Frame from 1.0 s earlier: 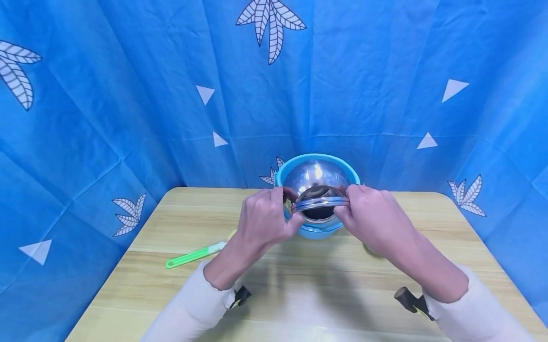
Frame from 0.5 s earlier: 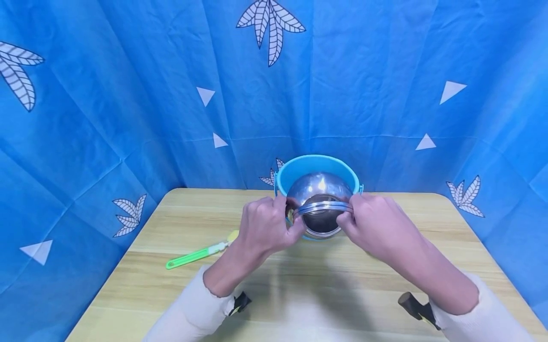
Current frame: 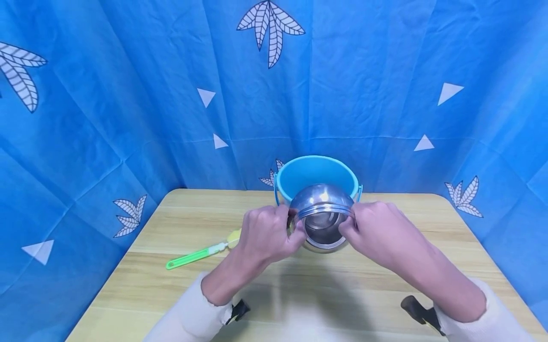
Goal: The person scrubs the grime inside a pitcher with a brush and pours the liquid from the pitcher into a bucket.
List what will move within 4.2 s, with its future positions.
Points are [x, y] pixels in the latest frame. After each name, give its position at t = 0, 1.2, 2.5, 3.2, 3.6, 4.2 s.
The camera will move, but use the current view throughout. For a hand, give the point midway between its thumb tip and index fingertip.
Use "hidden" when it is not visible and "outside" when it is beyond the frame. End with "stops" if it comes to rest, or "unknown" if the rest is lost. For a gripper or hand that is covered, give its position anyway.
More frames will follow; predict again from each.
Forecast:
stainless steel pitcher: [322, 219] [323, 252] [318, 260] [319, 264] [319, 267] hidden
left hand: [289, 226] [287, 248] [286, 251] [289, 254] [289, 256] unknown
right hand: [353, 228] [343, 247] [339, 253] [339, 260] [339, 262] unknown

